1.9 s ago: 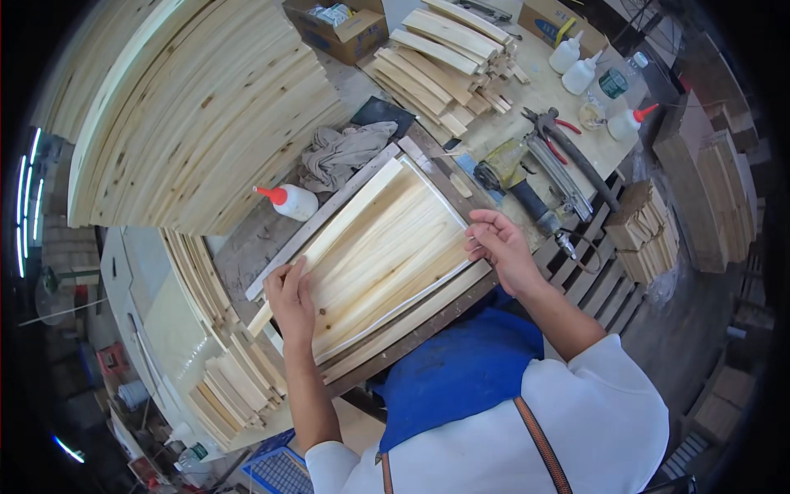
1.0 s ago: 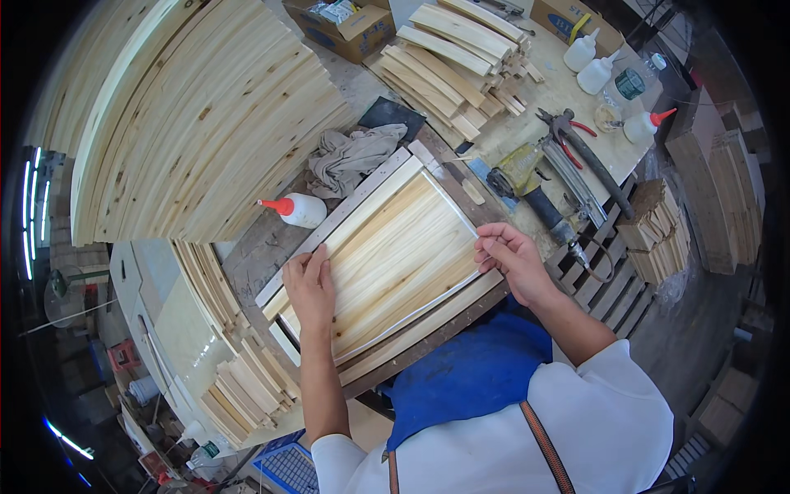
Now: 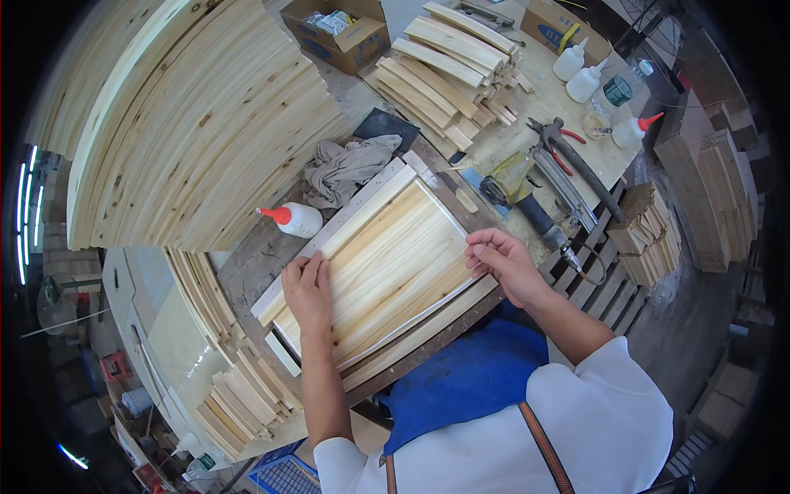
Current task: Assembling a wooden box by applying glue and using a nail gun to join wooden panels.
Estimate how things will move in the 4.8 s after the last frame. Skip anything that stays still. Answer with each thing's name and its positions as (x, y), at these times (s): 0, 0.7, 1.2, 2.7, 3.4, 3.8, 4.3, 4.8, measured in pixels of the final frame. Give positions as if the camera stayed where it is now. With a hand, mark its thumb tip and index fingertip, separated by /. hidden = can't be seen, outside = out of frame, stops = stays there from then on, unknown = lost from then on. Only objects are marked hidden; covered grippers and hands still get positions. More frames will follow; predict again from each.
medium wooden strip: (454, 44) (454, 44) (456, 46) (396, 263) (441, 219) (447, 216) (449, 212) (459, 199)
left hand: (325, 264)/(319, 253) (348, 244)/(343, 234) (350, 246)/(344, 236) (353, 230)/(373, 226) (390, 259)/(386, 246) (402, 316)/(402, 309) (412, 328)/(409, 320) (352, 335)/(341, 329)
right hand: (475, 246)/(467, 240) (476, 93)/(479, 80) (485, 73)/(484, 58) (448, 287)/(448, 273) (460, 265)/(458, 244) (467, 246)/(467, 224) (472, 240)/(472, 222) (488, 221)/(485, 206)

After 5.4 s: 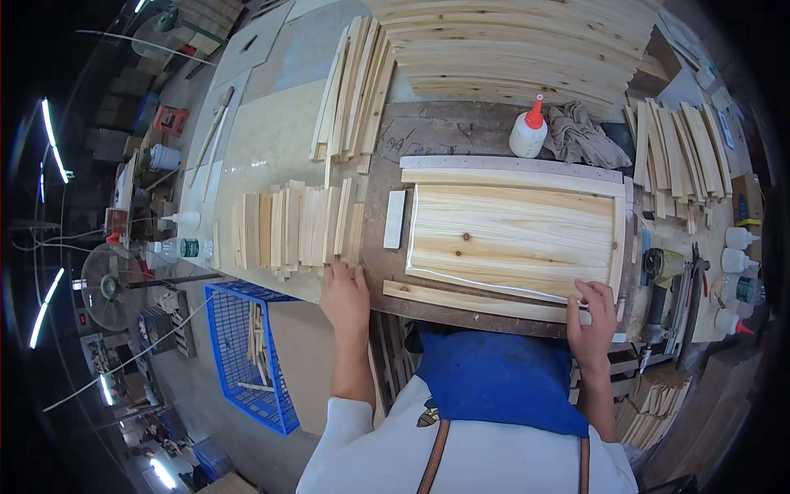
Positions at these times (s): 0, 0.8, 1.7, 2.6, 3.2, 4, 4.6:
short wooden strip: (333, 222) (335, 200) (345, 199) (409, 228) (468, 260) (456, 273) (410, 216)
left hand: (358, 268)/(349, 266) (355, 214)/(347, 201) (358, 218)/(350, 203) (408, 254)/(393, 228) (454, 264)/(446, 252) (459, 280)/(445, 264) (411, 231)/(405, 218)
right hand: (575, 299)/(579, 281) (548, 312)/(550, 298) (530, 312)/(532, 301) (515, 316)/(515, 306) (494, 294)/(493, 279) (469, 316)/(474, 298) (484, 333)/(488, 318)

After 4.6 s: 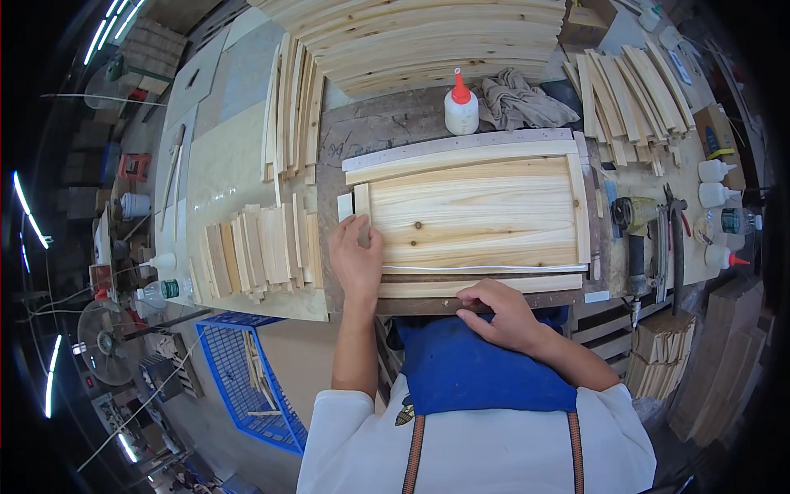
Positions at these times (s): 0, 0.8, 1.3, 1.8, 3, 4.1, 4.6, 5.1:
long wooden strip: (459, 288) (473, 289) (483, 293) (487, 278) (486, 276) (481, 279) (490, 272) (490, 272)
left hand: (371, 231)/(362, 218) (461, 316)/(462, 301) (438, 305)/(439, 294) (443, 290)/(446, 278) (466, 295)/(470, 282) (455, 294)/(459, 280) (476, 291)/(480, 277) (485, 289)/(489, 275)
right hand: (461, 316)/(462, 301) (557, 309)/(561, 297) (565, 308)/(575, 295) (576, 290)/(584, 281) (581, 290)/(585, 279) (559, 255)/(578, 236) (616, 246)/(635, 228) (548, 162)/(549, 147)

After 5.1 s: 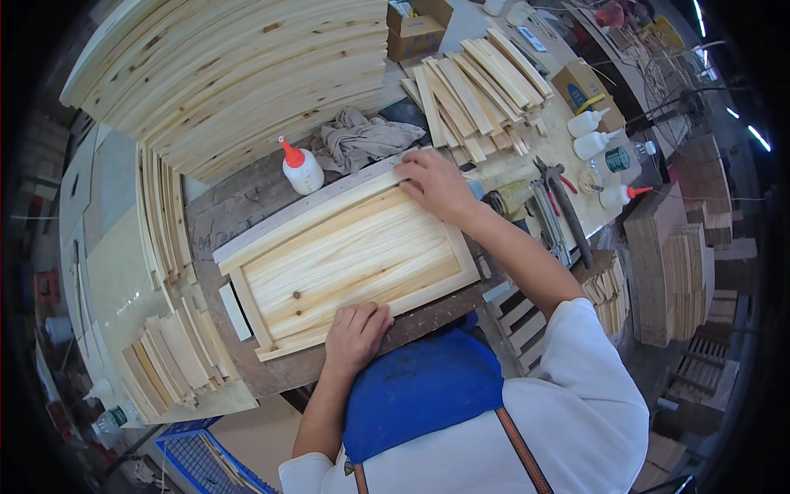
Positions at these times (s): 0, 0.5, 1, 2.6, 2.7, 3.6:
yellow-green pneumatic nail gun: (515, 205) (515, 205) (514, 211) (466, 161) (470, 164) (500, 208)
left hand: (386, 322)/(383, 310) (387, 322)/(384, 309) (389, 318)/(385, 307) (401, 315)/(397, 302) stops
right hand: (404, 181)/(401, 167) (452, 180)/(456, 165) (509, 230)/(527, 201) (469, 176)/(473, 171) (469, 178)/(474, 172) (494, 225)/(495, 219)

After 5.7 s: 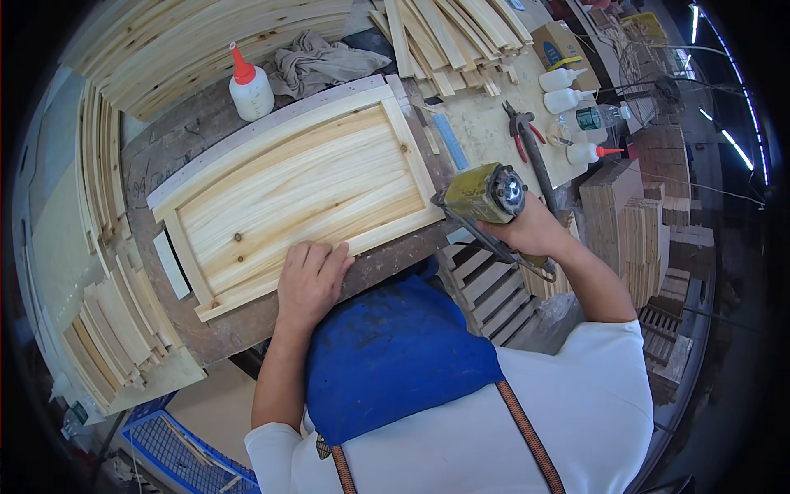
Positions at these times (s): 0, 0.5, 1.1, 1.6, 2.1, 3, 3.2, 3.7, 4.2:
long wooden strip: (267, 140) (267, 140) (267, 140) (267, 140) (267, 140) (257, 144) (256, 144) (249, 147) (247, 152)
long wooden strip: (336, 251) (336, 251) (336, 251) (336, 251) (314, 260) (312, 262) (310, 263) (304, 266) (300, 265)
medium wooden strip: (410, 151) (410, 151) (410, 151) (410, 151) (416, 145) (385, 151) (386, 151) (388, 153) (402, 169)
tapered pine panel: (299, 199) (299, 199) (299, 199) (299, 199) (299, 199) (291, 198) (289, 199) (283, 202) (280, 206)
yellow-green pneumatic nail gun: (490, 207) (494, 220) (492, 150) (481, 148) stops
right hand: (480, 228)/(477, 203) (484, 239)/(481, 216) (490, 170)/(509, 134) (471, 178)/(487, 141) (445, 180)/(441, 163) (444, 180)/(442, 159) (441, 181)/(440, 161) (435, 184)/(434, 161) (464, 174)/(469, 149)

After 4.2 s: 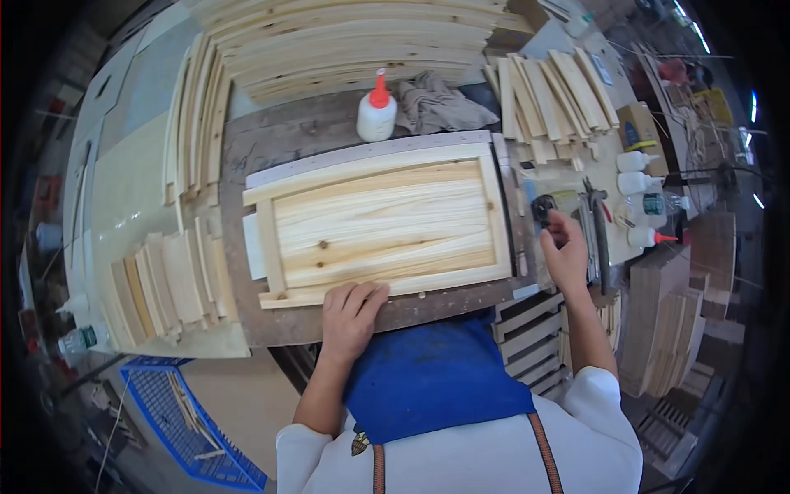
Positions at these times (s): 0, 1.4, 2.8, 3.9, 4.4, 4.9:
yellow-green pneumatic nail gun: (562, 216) (483, 140) (347, 127) (334, 137) (342, 172) (351, 178)
left hand: (380, 301)/(385, 290) (401, 295)/(406, 276) (420, 283)/(424, 264) (428, 280)/(430, 263) stops
right hand: (539, 238)/(548, 216) (470, 160)/(476, 156) (345, 158)/(352, 145) (331, 169)/(338, 159) (344, 197)/(336, 179) (355, 210)/(343, 190)

